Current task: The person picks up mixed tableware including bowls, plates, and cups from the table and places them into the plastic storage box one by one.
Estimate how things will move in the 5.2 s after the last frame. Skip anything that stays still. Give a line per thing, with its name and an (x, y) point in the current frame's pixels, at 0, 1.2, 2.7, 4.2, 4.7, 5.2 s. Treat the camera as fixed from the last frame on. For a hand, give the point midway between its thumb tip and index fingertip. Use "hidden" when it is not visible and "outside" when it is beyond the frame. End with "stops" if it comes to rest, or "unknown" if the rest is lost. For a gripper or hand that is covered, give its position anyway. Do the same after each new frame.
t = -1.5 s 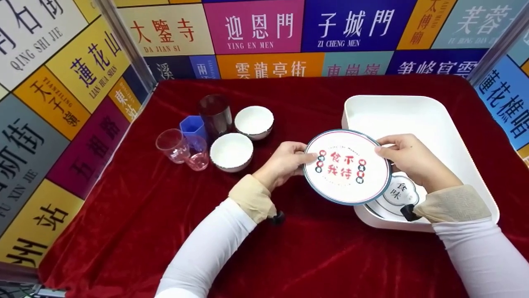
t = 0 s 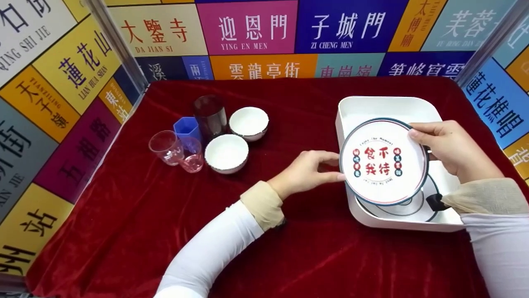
white plate with red Chinese characters: (384, 162) (401, 176) (392, 181) (388, 186) stops
left hand: (351, 166) (364, 196) (359, 195) stops
right hand: (410, 125) (417, 135) (400, 145) stops

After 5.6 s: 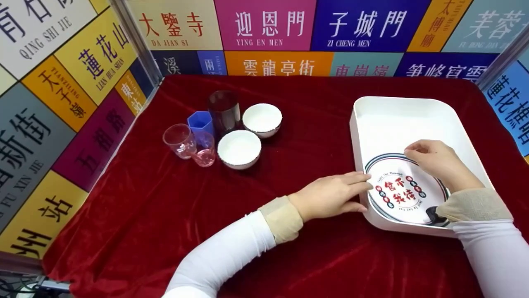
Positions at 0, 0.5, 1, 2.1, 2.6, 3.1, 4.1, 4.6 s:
left hand: (374, 194) (364, 184) (353, 178) (299, 163) (283, 163) (260, 165) (236, 152) (235, 152)
right hand: (409, 146) (398, 146) (387, 147) (378, 148) stops

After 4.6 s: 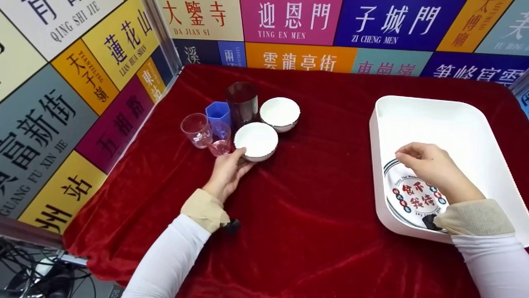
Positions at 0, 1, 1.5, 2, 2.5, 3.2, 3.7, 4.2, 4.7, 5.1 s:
white bowl with dark rim: (256, 142) (269, 145) (288, 145) (309, 149) (332, 150) (362, 152) (377, 154) (388, 156) (393, 159) (394, 160)
left hand: (251, 145) (264, 148) (279, 148) (298, 149) (319, 149) (348, 150) (361, 151) (371, 153) (376, 156) (376, 160)
right hand: (398, 149) (407, 151) (406, 150) stops

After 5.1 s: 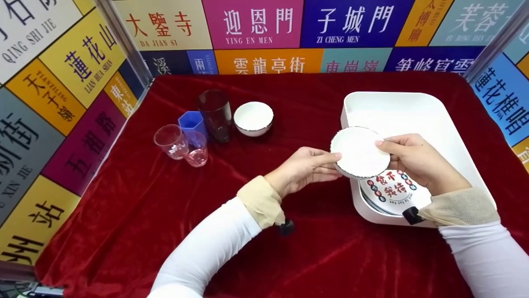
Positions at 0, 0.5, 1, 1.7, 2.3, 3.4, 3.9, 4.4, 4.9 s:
white bowl with dark rim: (360, 153) (361, 153) (371, 156) (390, 160) (387, 167) (387, 167) (382, 170) stops
left hand: (346, 155) (348, 155) (356, 160) (374, 188) (369, 202) (369, 201) (370, 188) (338, 166) (312, 144)
right hand: (377, 142) (379, 142) (388, 141) (402, 143) (398, 149) (398, 152) (406, 137) (399, 132) (389, 136)

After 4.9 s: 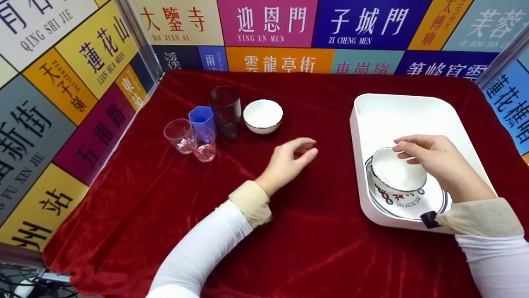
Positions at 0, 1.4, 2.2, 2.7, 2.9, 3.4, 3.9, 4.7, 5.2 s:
white bowl with dark patterned outside: (263, 116) (263, 116) (263, 116) (263, 115) (263, 116) (263, 115) (264, 117) (274, 122) (286, 126)
left hand: (322, 144) (280, 129) (262, 125) (261, 122) (260, 120) (261, 121) (262, 124) (270, 127) (281, 130)
right hand: (400, 139) (381, 144) (380, 147) (380, 146) (377, 146) (372, 146) (371, 147) (368, 148) (366, 149)

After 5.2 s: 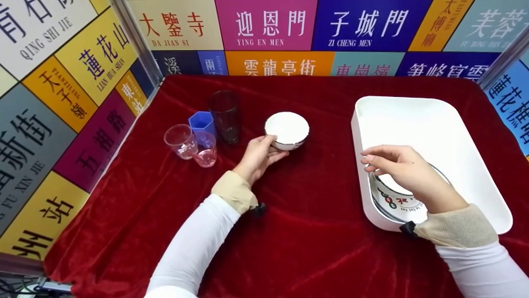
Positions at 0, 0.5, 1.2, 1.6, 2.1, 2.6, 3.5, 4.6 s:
white bowl with dark patterned outside: (287, 131) (303, 135) (325, 142) (335, 147) (340, 149) (351, 147) (381, 149) (406, 164)
left hand: (282, 134) (297, 137) (317, 144) (325, 146) (329, 148) (337, 147) (340, 156) (378, 185)
right hand: (368, 153) (366, 150) (360, 148) (359, 145) (361, 146) (371, 141) (404, 136) (427, 139)

